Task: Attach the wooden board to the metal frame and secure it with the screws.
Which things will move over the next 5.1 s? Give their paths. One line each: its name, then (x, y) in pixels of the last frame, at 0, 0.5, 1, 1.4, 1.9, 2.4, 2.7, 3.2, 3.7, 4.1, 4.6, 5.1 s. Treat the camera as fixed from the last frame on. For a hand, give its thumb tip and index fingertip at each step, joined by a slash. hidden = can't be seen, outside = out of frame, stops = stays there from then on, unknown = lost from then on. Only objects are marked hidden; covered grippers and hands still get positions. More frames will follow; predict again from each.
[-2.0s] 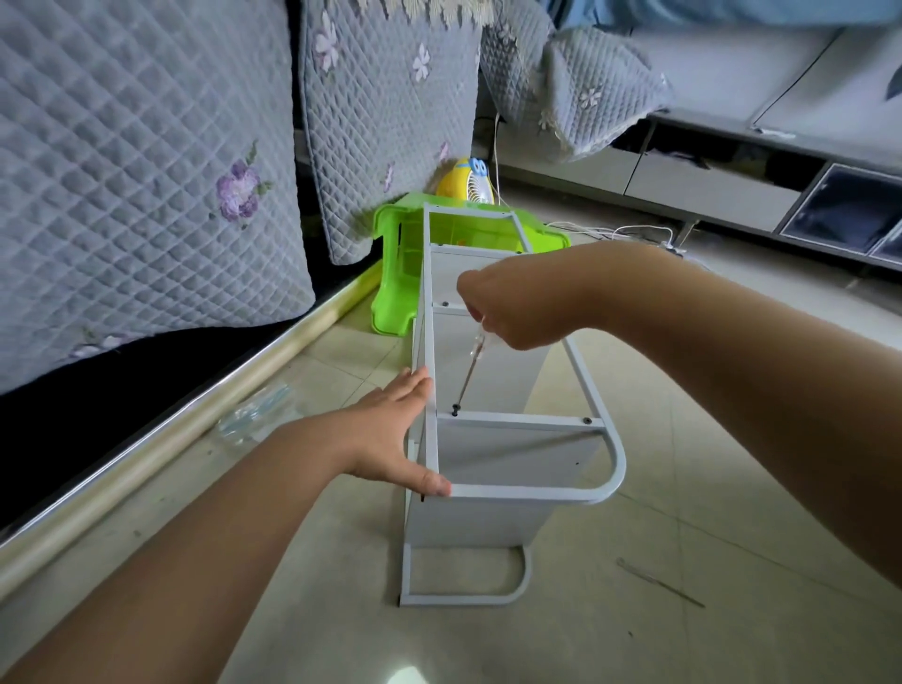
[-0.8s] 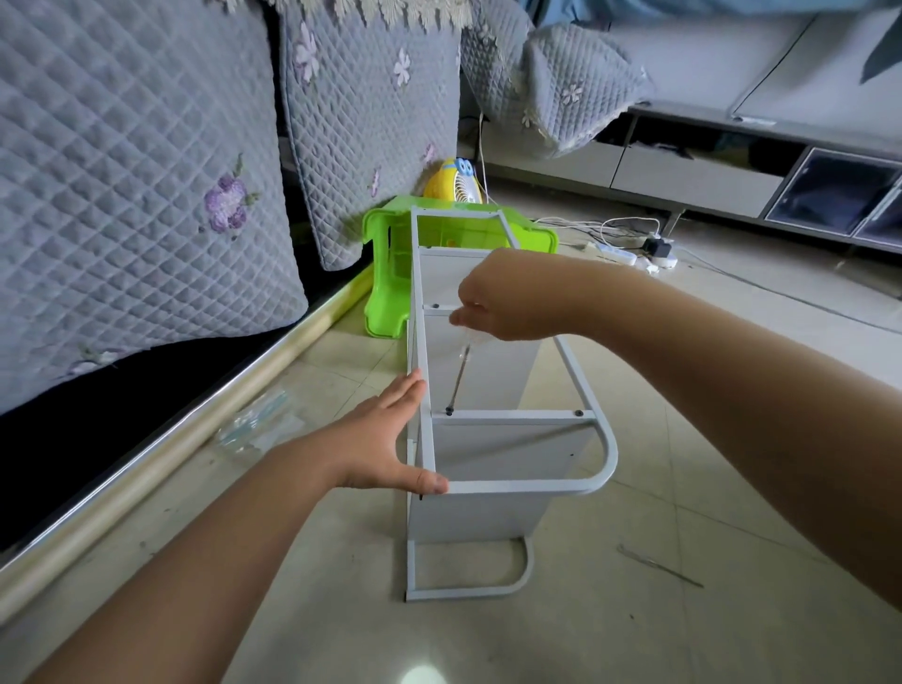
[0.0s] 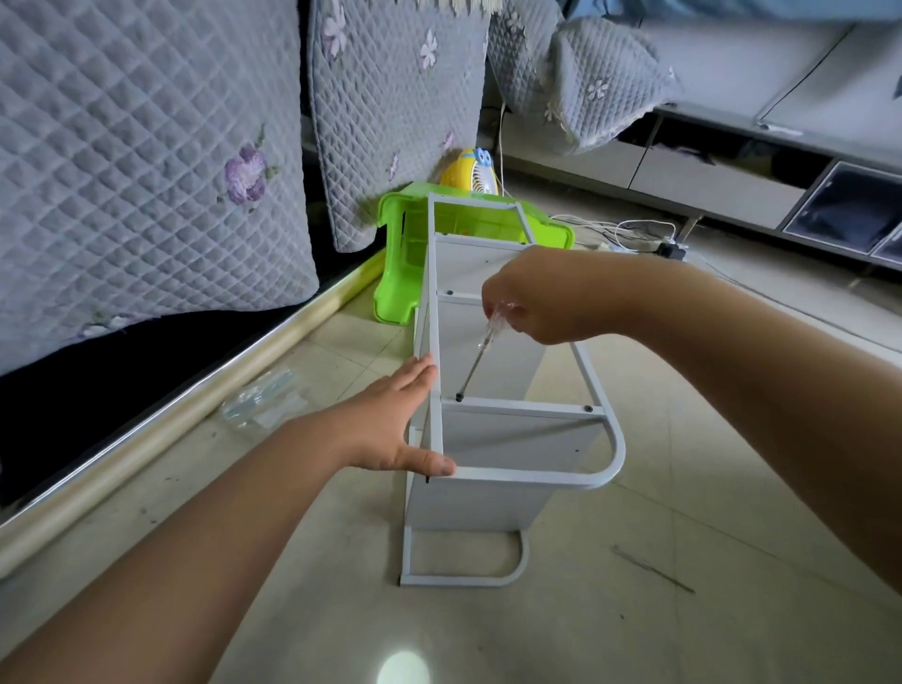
small clear-handled screwdriver: (483, 347) (482, 346) (487, 359) (493, 348) (488, 362) (486, 353) (495, 357) (489, 350) (495, 352) (481, 351) (503, 347) (488, 355)
left hand: (455, 471)/(438, 353) (457, 466)/(440, 350) (458, 470)/(439, 357) (454, 471)/(442, 353) (464, 459)/(457, 366) (464, 453)/(448, 443) (460, 457)/(447, 444) (443, 444)/(451, 425) (441, 454)/(451, 438) stops
right hand: (507, 305)/(479, 310) (476, 303)/(492, 313) (464, 305)/(499, 317) (494, 320)/(496, 313) (475, 315)/(496, 314) (479, 305)/(500, 315) (497, 314)/(516, 333) (492, 309)/(510, 323) (505, 317)/(510, 320) (477, 310)/(499, 326) (511, 311)/(527, 317) (485, 310)/(507, 329)

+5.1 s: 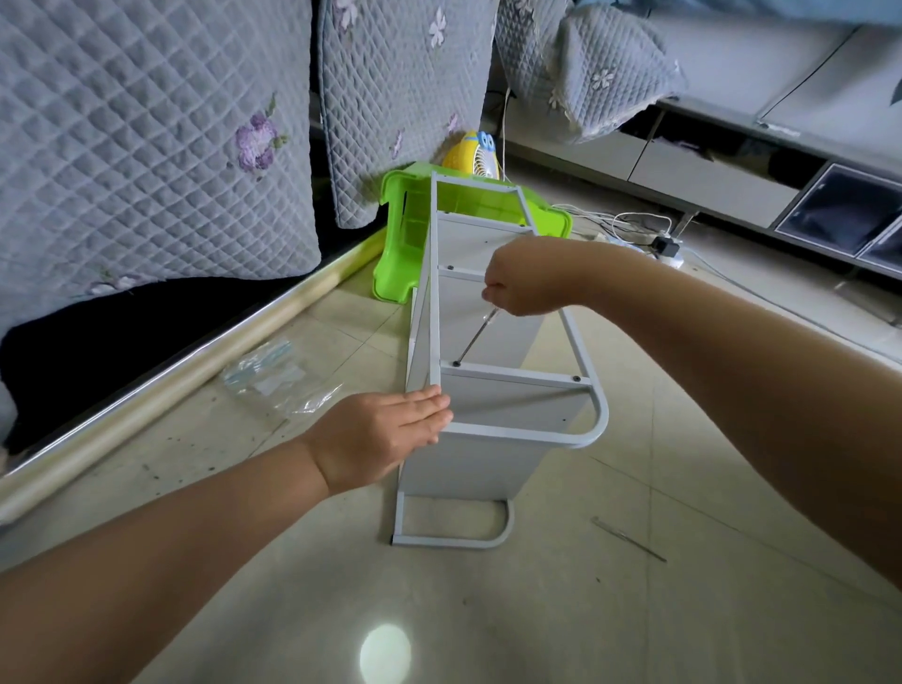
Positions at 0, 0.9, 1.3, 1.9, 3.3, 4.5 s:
white metal-frame shelf rack: (485, 364) (489, 368) (490, 371) (507, 353) (516, 302) outside
small clear-handled screwdriver: (486, 322) (470, 327) (493, 334) (693, 440) (662, 465) (662, 465)
left hand: (443, 415)/(446, 408) (443, 424)/(446, 416) (445, 421)/(445, 417) (634, 404)/(602, 363) (499, 445)/(489, 443) outside
right hand: (485, 282)/(505, 302) (452, 289)/(469, 293) (515, 303)/(522, 329) (714, 444)/(705, 441) (636, 404)/(611, 403) outside

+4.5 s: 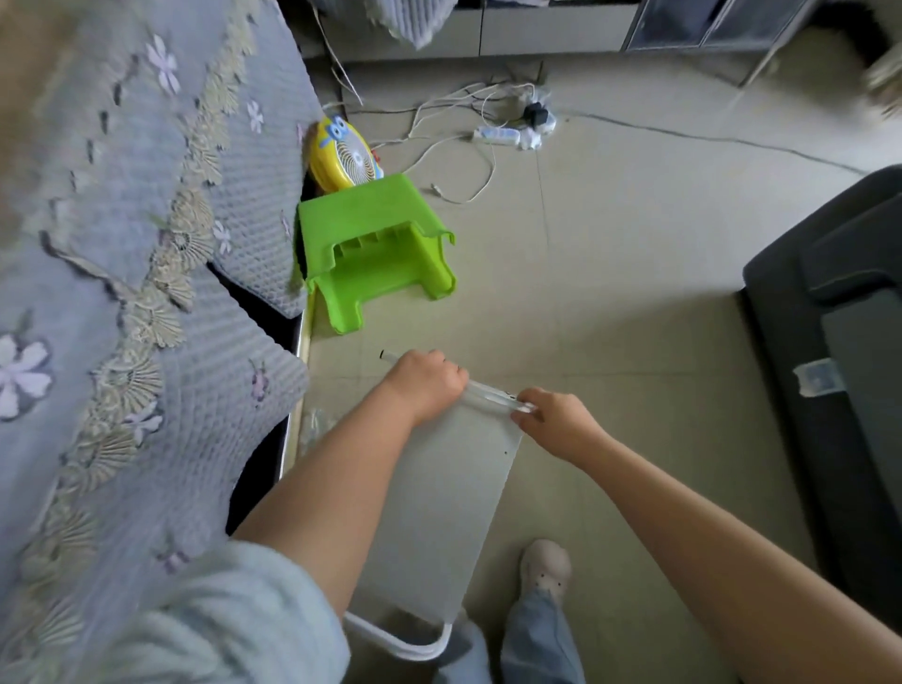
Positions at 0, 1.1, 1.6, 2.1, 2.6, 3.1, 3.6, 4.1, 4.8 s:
white metal-frame shelf rack: (430, 508) (494, 508) (494, 519) (490, 523) (595, 427) (767, 167) outside outside outside
left hand: (423, 413)/(423, 404) (364, 471)/(361, 447) (392, 449)/(406, 412) (373, 545)/(380, 476) (436, 385)/(465, 347) (594, 143)/(631, 117) outside outside outside
right hand: (514, 409)/(513, 398) (591, 448)/(593, 440) (625, 522)/(618, 521) (629, 541)/(633, 515) (781, 445)/(780, 418) outside outside outside outside

